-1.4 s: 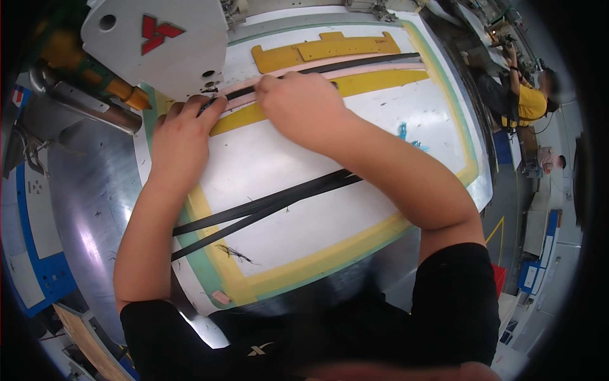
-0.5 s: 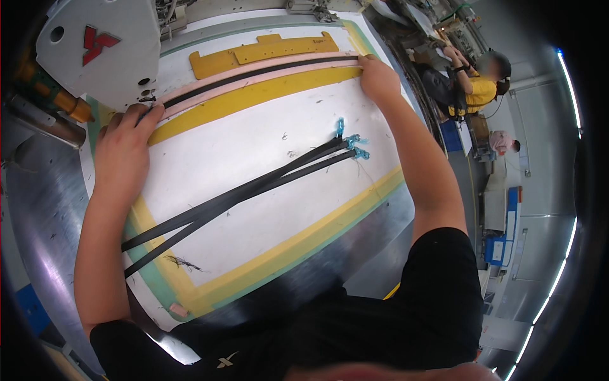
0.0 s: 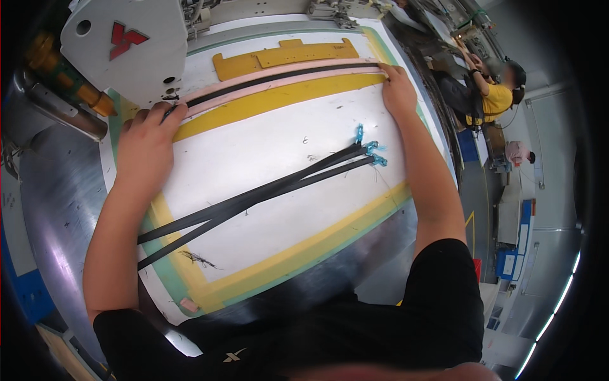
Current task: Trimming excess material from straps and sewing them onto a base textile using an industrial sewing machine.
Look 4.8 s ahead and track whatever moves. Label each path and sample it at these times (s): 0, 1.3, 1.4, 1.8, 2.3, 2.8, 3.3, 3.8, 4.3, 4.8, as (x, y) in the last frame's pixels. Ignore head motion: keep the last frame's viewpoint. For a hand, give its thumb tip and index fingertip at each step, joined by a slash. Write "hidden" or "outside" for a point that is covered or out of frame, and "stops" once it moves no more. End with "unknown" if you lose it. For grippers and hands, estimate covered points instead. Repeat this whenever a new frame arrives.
black strap with blue clasp: (276, 76) (290, 74) (288, 74) (294, 73) (273, 78) (262, 82) (266, 80) stops
left hand: (157, 135)/(177, 106) (146, 141)/(164, 112) (147, 140)/(164, 111) (149, 138)/(167, 109) (156, 138)/(170, 109) (166, 138)/(168, 117) (189, 141)/(178, 111) (189, 137)/(179, 112) (184, 138)/(174, 113) (186, 133)/(175, 108)
right hand: (390, 81)/(382, 65) (377, 80)/(368, 68) (375, 80)/(364, 68) (388, 80)/(379, 66) (384, 80)/(373, 65) (388, 80)/(377, 63) (379, 73)/(373, 61) (218, 114)/(212, 105) (214, 115)/(212, 110) (218, 112)/(213, 108)

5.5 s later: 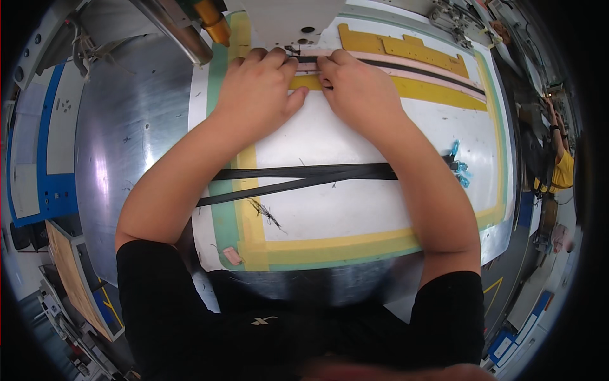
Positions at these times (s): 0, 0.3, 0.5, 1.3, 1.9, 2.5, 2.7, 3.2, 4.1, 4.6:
black strap with blue clasp: (385, 65) (389, 67) (391, 63) (402, 68) (397, 65) (380, 61) (374, 59) (377, 60) (396, 64) (407, 67)
left hand: (299, 90)/(291, 65) (300, 91)/(293, 65) (301, 91)/(296, 64) (303, 86)/(298, 61) (323, 88)/(305, 60) (338, 90)/(320, 56) (350, 91)/(332, 57) (376, 98)/(348, 62) (409, 104)/(387, 66) (417, 104)/(398, 69)
right hand: (328, 79)/(325, 68) (330, 80)/(328, 71) (330, 83)/(327, 72) (358, 73)/(350, 64) (350, 73)/(349, 68) (390, 77)/(386, 70) (386, 77)/(383, 70) (390, 78)/(390, 73) (417, 82)/(416, 78) (449, 90)/(446, 88)

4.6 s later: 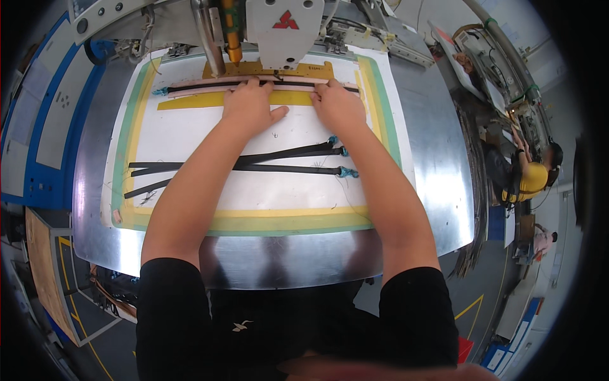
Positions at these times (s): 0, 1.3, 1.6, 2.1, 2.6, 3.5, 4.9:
black strap with blue clasp: (273, 83) (253, 81) (253, 82) (256, 82) (260, 82) (260, 82) (255, 82)
left hand: (283, 111)/(268, 87) (314, 110)/(304, 86) (319, 110)/(306, 85) (331, 114)/(318, 88) (335, 116)/(322, 86) (215, 107)/(207, 84) (196, 113)/(194, 89)
right hand: (316, 94)/(321, 95) (340, 96)/(342, 93) (339, 96)/(340, 94) (343, 98)/(342, 92) (348, 105)/(348, 105) (350, 103)/(346, 92) (340, 98)/(340, 87)

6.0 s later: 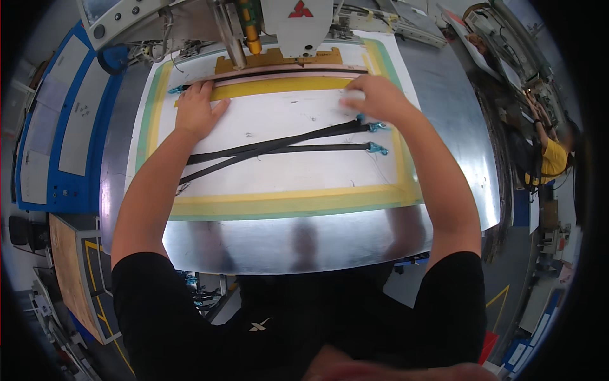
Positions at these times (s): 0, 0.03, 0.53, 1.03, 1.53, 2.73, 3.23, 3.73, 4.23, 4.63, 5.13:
black strap with blue clasp: (273, 71) (273, 72) (339, 66) (359, 68) (379, 70) (366, 68) (367, 68) (368, 68) (371, 69) (376, 68) (384, 71)
left hand: (225, 100)/(212, 82) (227, 101)/(214, 83) (271, 94)/(261, 73) (328, 95)/(319, 67) (285, 79)/(282, 62) (305, 86)/(299, 66) (306, 85)/(298, 65) (309, 85)/(299, 65) (308, 85)/(298, 65) (305, 84)/(297, 62) (315, 86)/(306, 65)
right hand: (357, 102)/(353, 91) (348, 116)/(344, 102) (374, 107)/(375, 104) (367, 77)/(359, 69) (364, 78)/(359, 70) (353, 82)/(339, 69) (354, 82)/(340, 68) (353, 82)/(340, 69) (352, 79)/(340, 70) (359, 78)/(347, 69) (375, 80)/(362, 71)

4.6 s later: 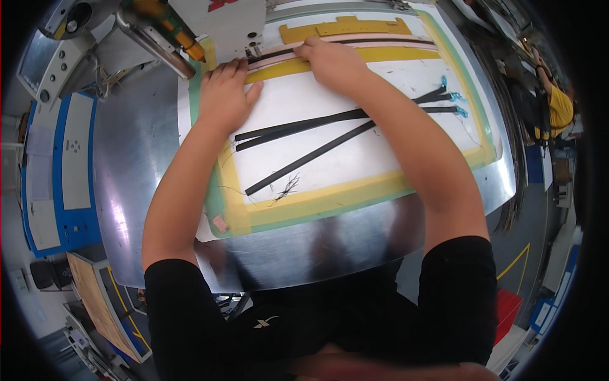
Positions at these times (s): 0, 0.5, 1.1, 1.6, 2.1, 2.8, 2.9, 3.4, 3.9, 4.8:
black strap with blue clasp: (338, 42) (350, 43) (320, 46) (323, 45) (322, 44) (325, 44) (323, 46) (332, 46) (314, 46) (315, 47)
left hand: (257, 83)/(244, 60) (268, 82)/(255, 59) (296, 77)/(277, 57) (300, 75)/(281, 55) (311, 74)/(292, 51) (328, 72)/(308, 49) (335, 72)/(316, 49) (346, 71)/(326, 49) (349, 70)/(327, 50) (373, 67)/(351, 46)
right hand: (320, 58)/(304, 51) (340, 57)/(324, 49) (335, 58)/(320, 52) (357, 54)/(342, 48) (350, 55)/(337, 49) (372, 52)/(360, 46) (373, 53)/(360, 47) (380, 54)/(368, 49) (409, 52)/(399, 46) (410, 55)/(397, 45)

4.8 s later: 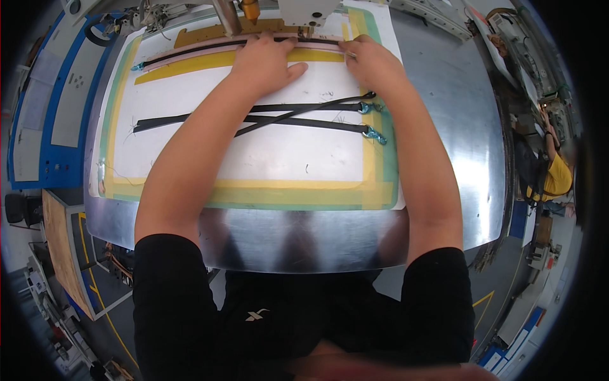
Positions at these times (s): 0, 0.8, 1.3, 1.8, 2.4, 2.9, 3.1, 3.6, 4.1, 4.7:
black strap with blue clasp: (240, 42) (239, 43) (239, 42) (218, 49) (207, 131) (212, 147) (220, 156) (441, 151) (531, 144) (496, 188)
black thread snips: (351, 55) (353, 61) (360, 67) (357, 65) (346, 69) (314, 58) (317, 56) (479, 98) (576, 172) (556, 181)
left hand: (299, 66)/(284, 43) (318, 69)/(309, 42) (194, 55)/(187, 48) (140, 66)/(127, 79) (126, 218)/(126, 238) (132, 238)/(134, 257) (133, 238)/(139, 255) (370, 274)/(357, 264) (319, 270)/(302, 242) (395, 274)/(365, 272)
right hand: (354, 58)/(344, 47) (352, 64)/(345, 53) (356, 68)/(353, 62) (353, 65)/(350, 62) (345, 75)/(350, 63) (329, 66)/(323, 60) (326, 64)/(322, 55) (467, 70)/(434, 61) unknown

